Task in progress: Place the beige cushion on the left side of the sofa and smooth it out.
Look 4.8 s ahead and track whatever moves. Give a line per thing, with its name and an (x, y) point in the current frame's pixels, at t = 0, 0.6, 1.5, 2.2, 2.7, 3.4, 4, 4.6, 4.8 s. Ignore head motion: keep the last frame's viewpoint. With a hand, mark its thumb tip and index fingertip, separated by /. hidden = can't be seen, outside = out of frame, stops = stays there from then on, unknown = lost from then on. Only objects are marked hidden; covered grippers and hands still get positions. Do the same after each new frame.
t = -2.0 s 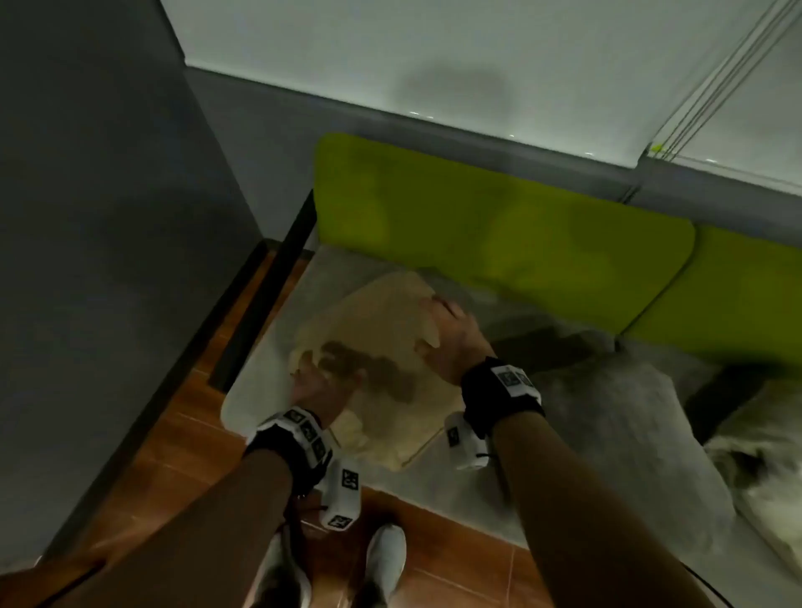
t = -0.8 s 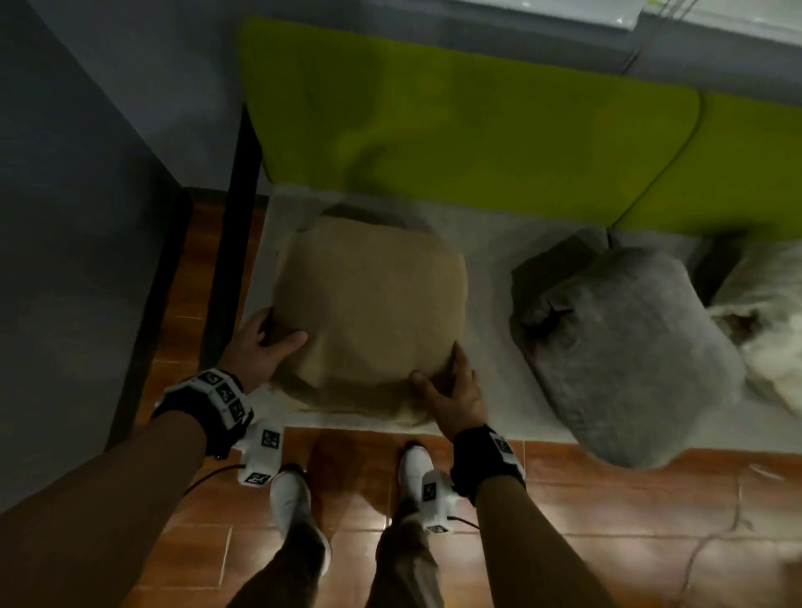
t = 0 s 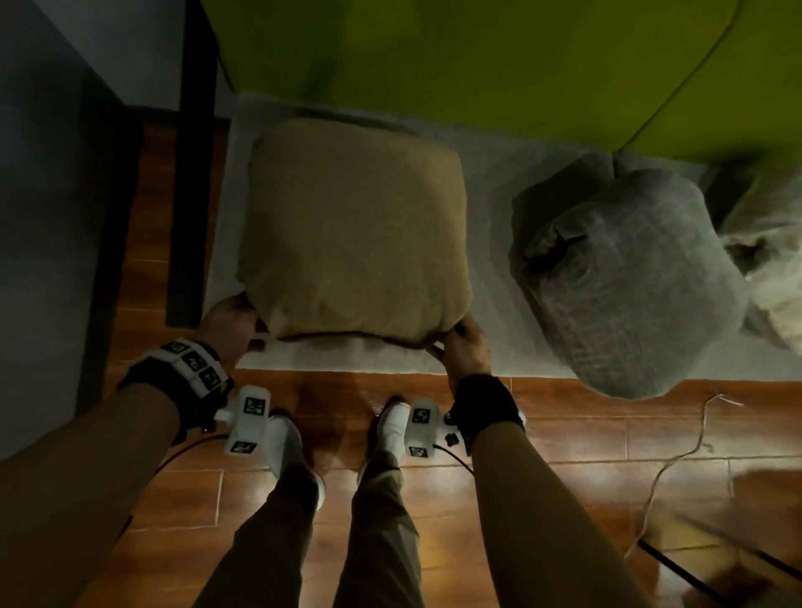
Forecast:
beige cushion: (356, 231) (359, 227) (362, 248) (357, 244) (363, 250) (364, 250) (358, 253) (352, 250) (343, 254)
left hand: (256, 316)/(259, 304) (283, 315)/(279, 297) (268, 338)/(267, 330) (221, 341)/(228, 339) (294, 311)/(248, 255) (371, 315)/(338, 244) (361, 331)/(335, 249) (270, 374)/(257, 367) (237, 351)/(214, 344)
right hand: (441, 325)/(437, 306) (448, 320)/(439, 308) (469, 362)/(473, 358) (482, 341)/(481, 353) (454, 332)/(479, 289) (371, 323)/(409, 267) (449, 356)/(475, 300) (350, 358)/(381, 262) (345, 367)/(377, 267)

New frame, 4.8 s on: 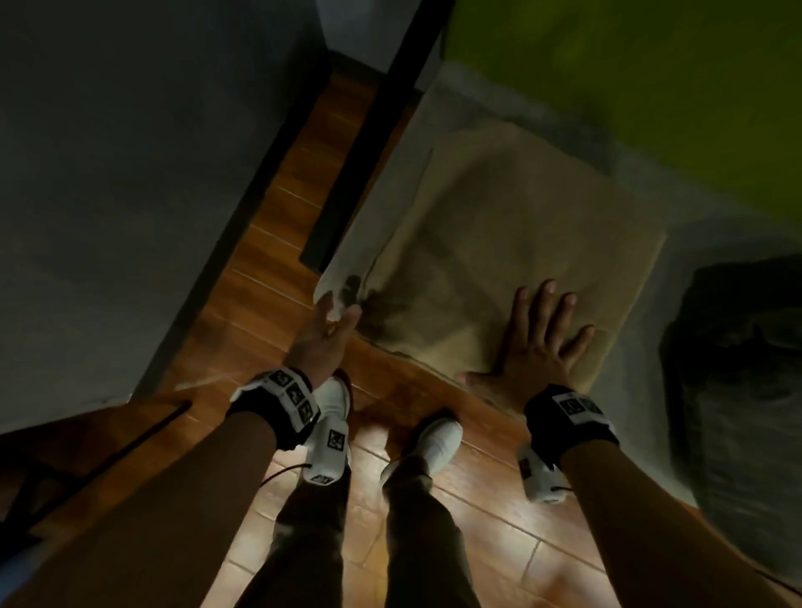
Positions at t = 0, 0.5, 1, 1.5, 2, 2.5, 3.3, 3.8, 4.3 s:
beige cushion: (501, 259) (500, 272) (505, 281) (517, 265) (498, 259) (522, 277) (520, 263) (513, 252) (515, 261)
left hand: (353, 312)/(333, 295) (360, 318)/(355, 311) (320, 328)/(317, 316) (498, 343)/(493, 262) (471, 321)/(464, 262) (470, 369)/(472, 286) (462, 288)/(496, 224) (473, 273)/(500, 216) (470, 91)/(487, 85)
right hand: (451, 375)/(528, 287) (477, 356)/(534, 289) (493, 364)/(537, 296) (499, 346)/(547, 282) (478, 323)/(495, 275) (566, 423)/(589, 347) (556, 308)/(556, 254) (554, 290)/(570, 235) (682, 223)/(662, 202)

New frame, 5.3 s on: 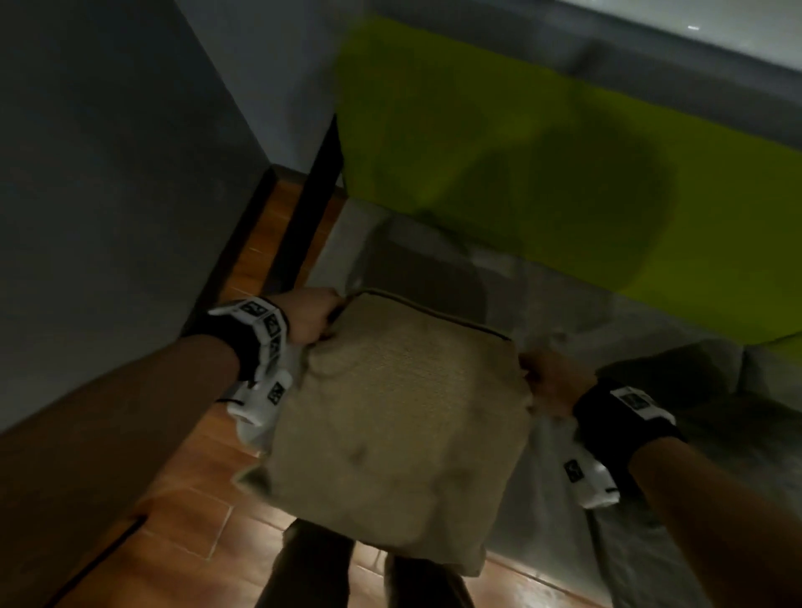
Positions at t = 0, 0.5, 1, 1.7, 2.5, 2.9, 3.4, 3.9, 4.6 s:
beige cushion: (399, 426) (404, 409) (398, 413) (406, 391) (415, 374) (417, 367) (413, 374) (415, 380) (434, 380)
left hand: (335, 332)/(337, 324) (302, 260)/(310, 263) (308, 252)/(311, 246) (357, 271)/(356, 229) (392, 369)/(417, 308) (399, 350)/(436, 290) (394, 348)/(418, 299) (400, 306)/(398, 248) (390, 357)/(389, 298)
right hand: (518, 383)/(505, 376) (577, 335)/(575, 335) (560, 359)/(569, 344) (555, 343)/(556, 301) (460, 380)/(482, 322) (457, 363)/(468, 301) (458, 370)/(466, 321) (526, 329)/(552, 302) (485, 400)/(506, 336)

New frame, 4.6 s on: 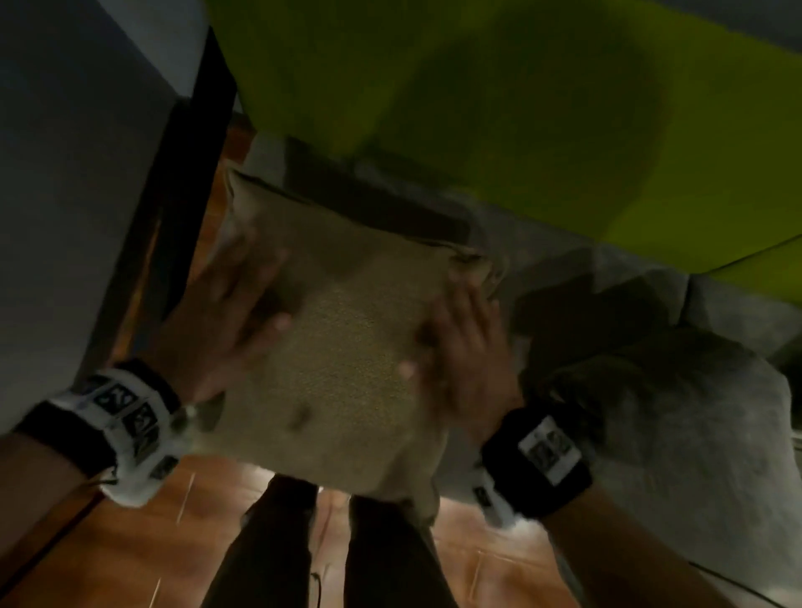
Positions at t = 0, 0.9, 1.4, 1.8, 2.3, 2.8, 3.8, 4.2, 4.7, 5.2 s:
beige cushion: (341, 345) (318, 366) (318, 371) (332, 355) (328, 357) (334, 370) (334, 370) (334, 370) (338, 352) (337, 115)
left hand: (288, 323)/(283, 252) (290, 458)/(288, 378) (278, 462)/(278, 383) (265, 455)/(278, 403) (175, 436)/(176, 404) (179, 437)/(164, 391) (208, 470)/(217, 410) (246, 330)/(216, 268) (265, 293)/(249, 267) (158, 120)/(158, 7)
right hand: (399, 363)/(425, 288) (319, 493)/(367, 409) (352, 490)/(396, 435) (386, 501)/(374, 443) (420, 509)/(433, 482) (446, 497)/(460, 460) (464, 536)/(460, 499) (441, 389)/(485, 337) (418, 342)/(457, 335) (398, 218)/(482, 132)

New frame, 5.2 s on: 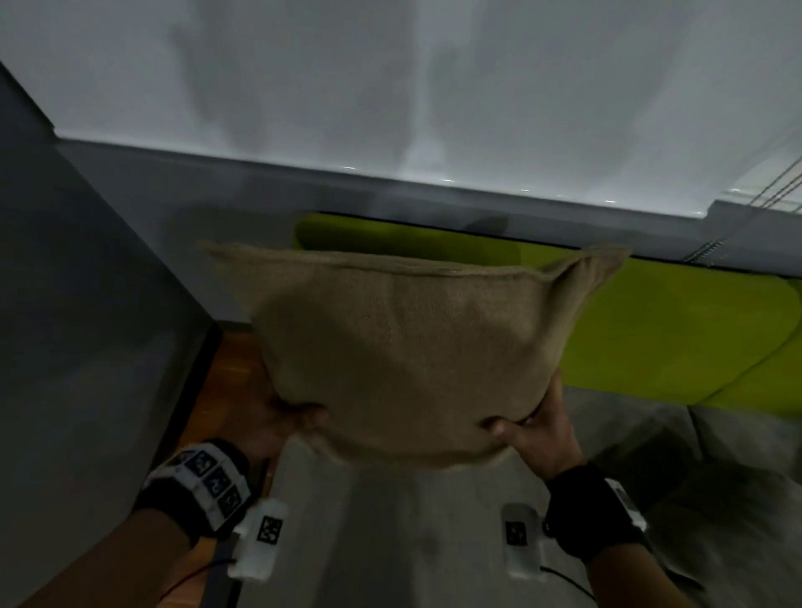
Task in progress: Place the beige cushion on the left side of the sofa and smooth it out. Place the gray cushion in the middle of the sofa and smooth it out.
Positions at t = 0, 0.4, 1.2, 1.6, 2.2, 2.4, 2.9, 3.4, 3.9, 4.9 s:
beige cushion: (407, 355) (397, 358) (376, 353) (366, 357) stops
gray cushion: (733, 539) (733, 539) (733, 539) (733, 539) outside outside (781, 601) outside (765, 595) (767, 596)
left hand: (336, 410)/(308, 325) (340, 397)/(298, 323) (345, 400)/(306, 357) (545, 556)/(537, 535) outside/(710, 502) outside/(725, 519) outside/(705, 580) outside outside outside
right hand: (481, 430)/(523, 358) (453, 415)/(496, 349) (465, 419)/(505, 376) outside/(765, 603) outside outside outside outside outside outside

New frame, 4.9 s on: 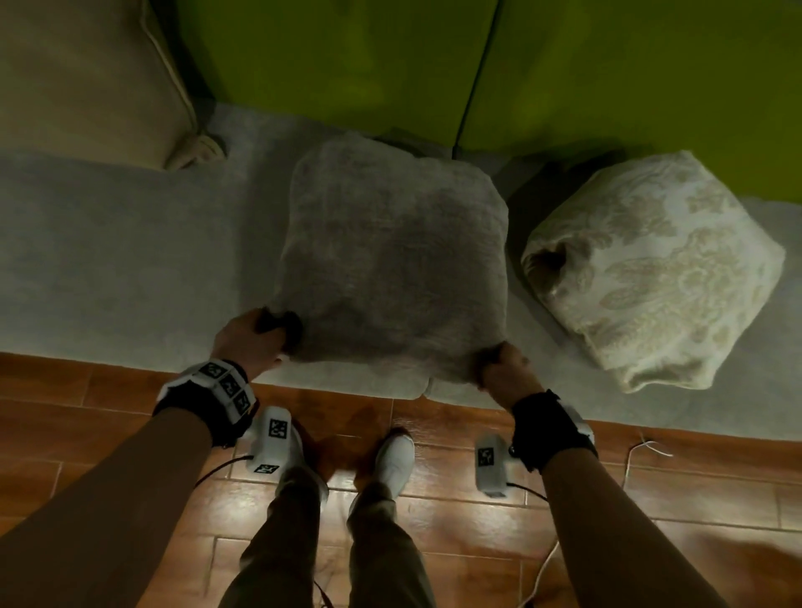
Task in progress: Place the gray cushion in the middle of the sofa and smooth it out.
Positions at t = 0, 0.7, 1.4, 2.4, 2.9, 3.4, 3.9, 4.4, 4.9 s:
gray cushion: (395, 259) (390, 261) (388, 263) (389, 272) (393, 266) (382, 258) (383, 251) (379, 264) (401, 268)
left hand: (291, 327)/(284, 329) (249, 348)/(249, 329) (248, 365)/(250, 359) (244, 379)/(238, 370) (380, 326)/(342, 232) (365, 337)/(335, 253) (372, 323)/(345, 237) (357, 360)/(335, 271) (432, 327)/(438, 277)
right hand: (482, 367)/(481, 355) (492, 375)/(490, 371) (487, 374)/(499, 371) (507, 398)/(507, 383) (428, 324)/(484, 256) (370, 339)/(420, 269) (372, 328)/(417, 260) (426, 406)/(458, 360) (438, 340)/(468, 302)

